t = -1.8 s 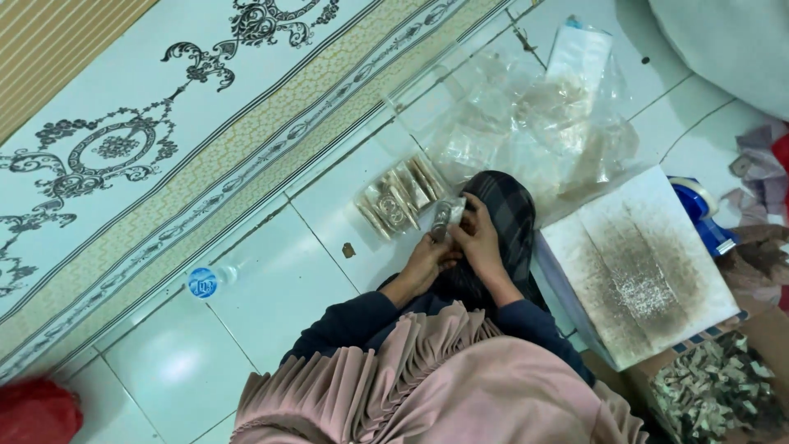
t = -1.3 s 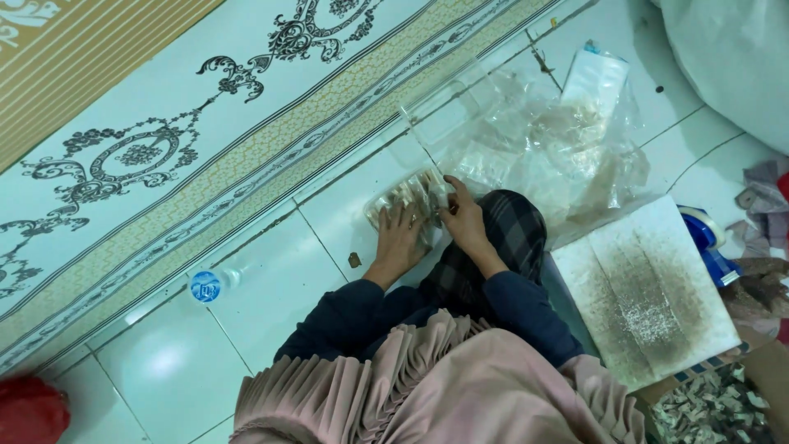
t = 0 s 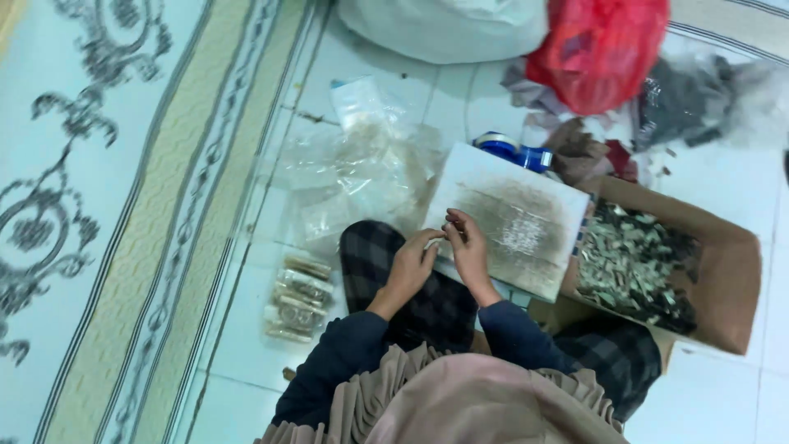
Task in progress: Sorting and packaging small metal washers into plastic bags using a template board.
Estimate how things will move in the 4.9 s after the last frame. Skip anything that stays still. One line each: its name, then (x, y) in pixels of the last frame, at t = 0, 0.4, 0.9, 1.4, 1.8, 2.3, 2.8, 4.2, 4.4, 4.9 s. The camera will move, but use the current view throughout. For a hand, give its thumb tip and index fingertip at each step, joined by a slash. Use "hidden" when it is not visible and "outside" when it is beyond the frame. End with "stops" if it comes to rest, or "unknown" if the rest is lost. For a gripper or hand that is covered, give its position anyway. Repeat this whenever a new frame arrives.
brown patterned cloth: (574, 150) (574, 150) (558, 153) (581, 147) (558, 257) (537, 315) (532, 276) (529, 268) (525, 262) (556, 224)
left hand: (436, 244)/(446, 232) (477, 243)/(485, 240) (466, 246)/(477, 245) (466, 245)/(478, 245) (501, 240)/(492, 235) (530, 313)/(540, 329) (572, 322)/(573, 285) (533, 288)/(546, 279) (530, 281)/(536, 269) (520, 266)/(550, 246)
right hand: (449, 226)/(450, 210) (546, 220)/(544, 211) (540, 181)/(536, 178) (580, 167)/(593, 152) (627, 294)/(626, 263) (571, 291)/(558, 252) (592, 297)/(552, 263) (553, 271)/(541, 258) (541, 276)/(529, 271) (558, 244)/(563, 242)

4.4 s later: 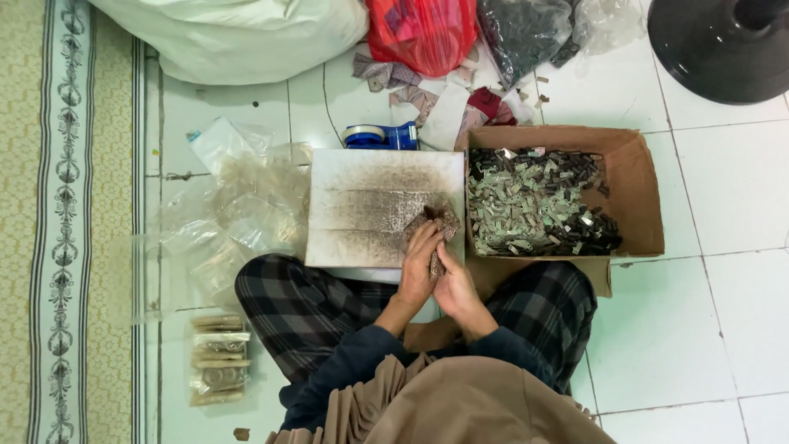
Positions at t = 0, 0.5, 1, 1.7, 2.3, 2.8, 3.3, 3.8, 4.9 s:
brown patterned cloth: (434, 229) (455, 181) (438, 103) (435, 125) stops
left hand: (441, 247)/(443, 234) (428, 236)/(442, 208) (428, 242)/(426, 216) (427, 239)/(426, 216) (473, 208)/(480, 198) (473, 213)/(467, 189) (490, 221)/(488, 189) (494, 225)/(495, 199) (496, 211)/(503, 205)
right hand: (442, 240)/(432, 239) (457, 202)/(462, 198) (436, 118)/(443, 106) (541, 173)/(541, 166) (553, 199)/(555, 190) (538, 222)/(542, 205) (539, 225)/(539, 211) (542, 222)/(540, 208) (542, 213)/(540, 209)

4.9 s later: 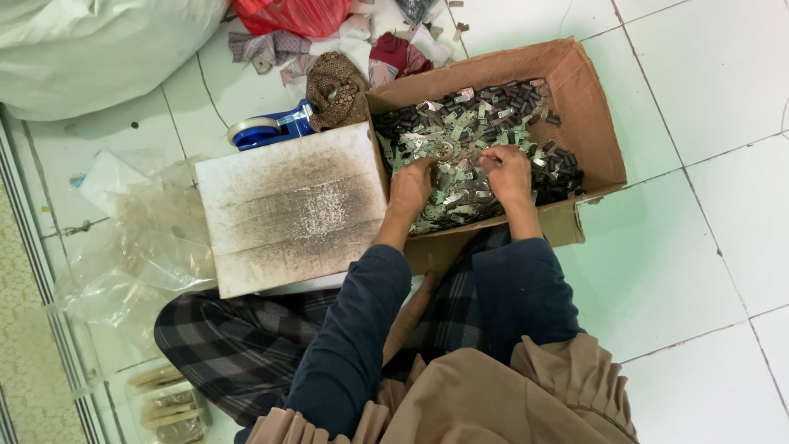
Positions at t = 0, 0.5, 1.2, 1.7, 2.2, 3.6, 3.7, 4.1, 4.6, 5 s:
left hand: (429, 169)/(438, 160) (434, 181)/(454, 172) (425, 188)/(426, 167) (431, 195)/(431, 180) (454, 208)/(448, 204) (447, 195)/(442, 193) (448, 196)/(442, 193) (452, 188)/(443, 180) (446, 169)/(442, 145) (433, 151)/(429, 154)
right hand: (482, 158)/(480, 154) (465, 171)/(459, 177) (455, 182)/(459, 188) (466, 183)/(465, 158) (469, 185)/(460, 172) (471, 186)/(459, 182) (470, 187)/(458, 184) (488, 157)/(481, 150) (464, 160)/(471, 142) (484, 147)/(484, 140)

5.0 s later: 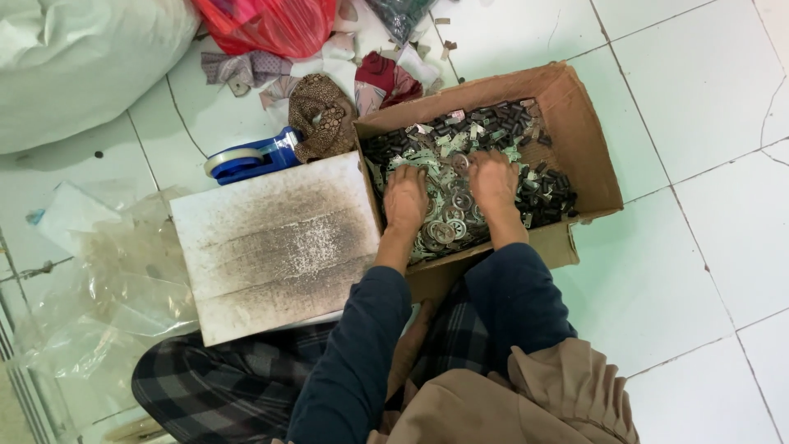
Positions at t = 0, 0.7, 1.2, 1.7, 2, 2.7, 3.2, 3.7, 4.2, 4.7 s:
left hand: (422, 173)/(418, 175) (428, 200)/(423, 191) (426, 203)/(418, 189) (397, 201)/(410, 186) (436, 212)/(422, 194) (433, 217)/(431, 207) (426, 209)/(429, 188) (420, 199)/(418, 182) (416, 188)/(413, 184) (422, 198)/(419, 184)
right hand: (474, 167)/(474, 159) (481, 175)/(473, 162) (462, 170)/(471, 159) (471, 166)/(479, 158) (471, 163)/(478, 155) (456, 203)/(454, 192) (481, 174)/(470, 167) (455, 178)/(453, 168) (455, 184)/(461, 192) (450, 188)/(450, 171)

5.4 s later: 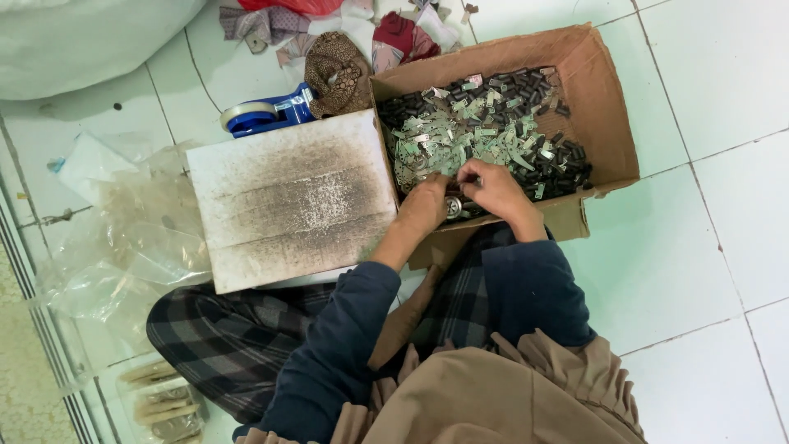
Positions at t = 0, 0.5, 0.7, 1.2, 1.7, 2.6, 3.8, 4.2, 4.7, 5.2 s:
round metal washer: hidden (448, 186) (415, 179) (308, 133) (298, 124) (294, 113) stops
round metal washer: hidden hidden hidden hidden hidden (447, 140) (328, 108) stops
rusty round metal washer: hidden hidden hidden hidden hidden hidden hidden (442, 138) (446, 132) (314, 144)
left hand: (439, 199)/(447, 179) (420, 201)/(430, 177) (405, 191)/(409, 184) (286, 147)/(282, 130) (298, 147)/(295, 129) (423, 144)/(425, 135) (352, 126)/(359, 113) (419, 143)/(419, 145) (414, 141)/(429, 135) (284, 171)/(284, 151)
right hand: (464, 189)/(459, 182) (450, 197)/(447, 179) (420, 187)/(419, 177) (307, 132)/(312, 128) (321, 109)/(323, 101) (441, 139)/(442, 127) (391, 96)/(393, 88) (434, 141)/(438, 135) (438, 131)/(443, 126) (297, 146)/(296, 133)

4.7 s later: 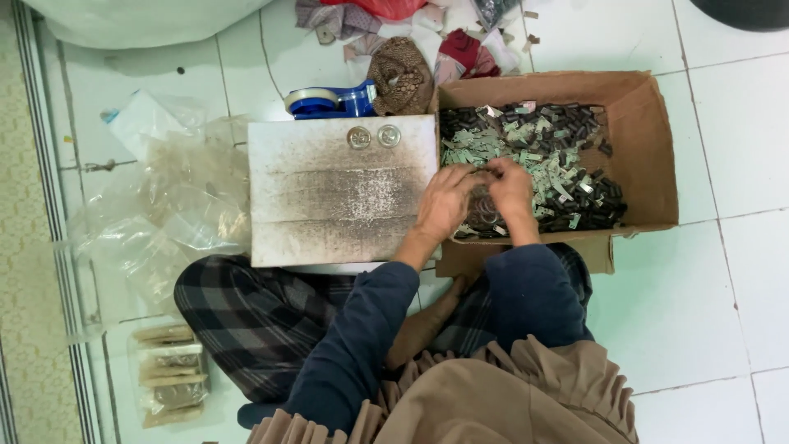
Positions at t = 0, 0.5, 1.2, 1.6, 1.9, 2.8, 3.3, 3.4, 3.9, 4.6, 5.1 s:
rusty round metal washer: (482, 175) (353, 170) (357, 168) stops
round metal washer: hidden hidden hidden (492, 194) (492, 195) (371, 162) (378, 161) stops
round metal washer: hidden hidden hidden hidden hidden hidden (486, 190) (484, 197) (492, 181) (355, 192) (356, 193)
left hand: (467, 184)/(480, 181) (341, 193)/(345, 176) (364, 182)/(371, 167) (474, 199)/(477, 188) (475, 200)/(477, 191) (365, 166)/(353, 156) (467, 195)/(472, 188) (464, 204)/(466, 197) (473, 193)/(481, 184) (343, 217)/(349, 202) (442, 195)/(451, 187)
right hand: (480, 174)/(485, 170) (356, 172)/(358, 160) (429, 160)/(429, 152) (490, 200)/(497, 184) (492, 198)/(495, 185) (372, 163)/(381, 148) (481, 191)/(484, 179) (482, 205)/(484, 188) (489, 191)/(491, 175) (356, 195)/(353, 181) (463, 170)/(465, 160)

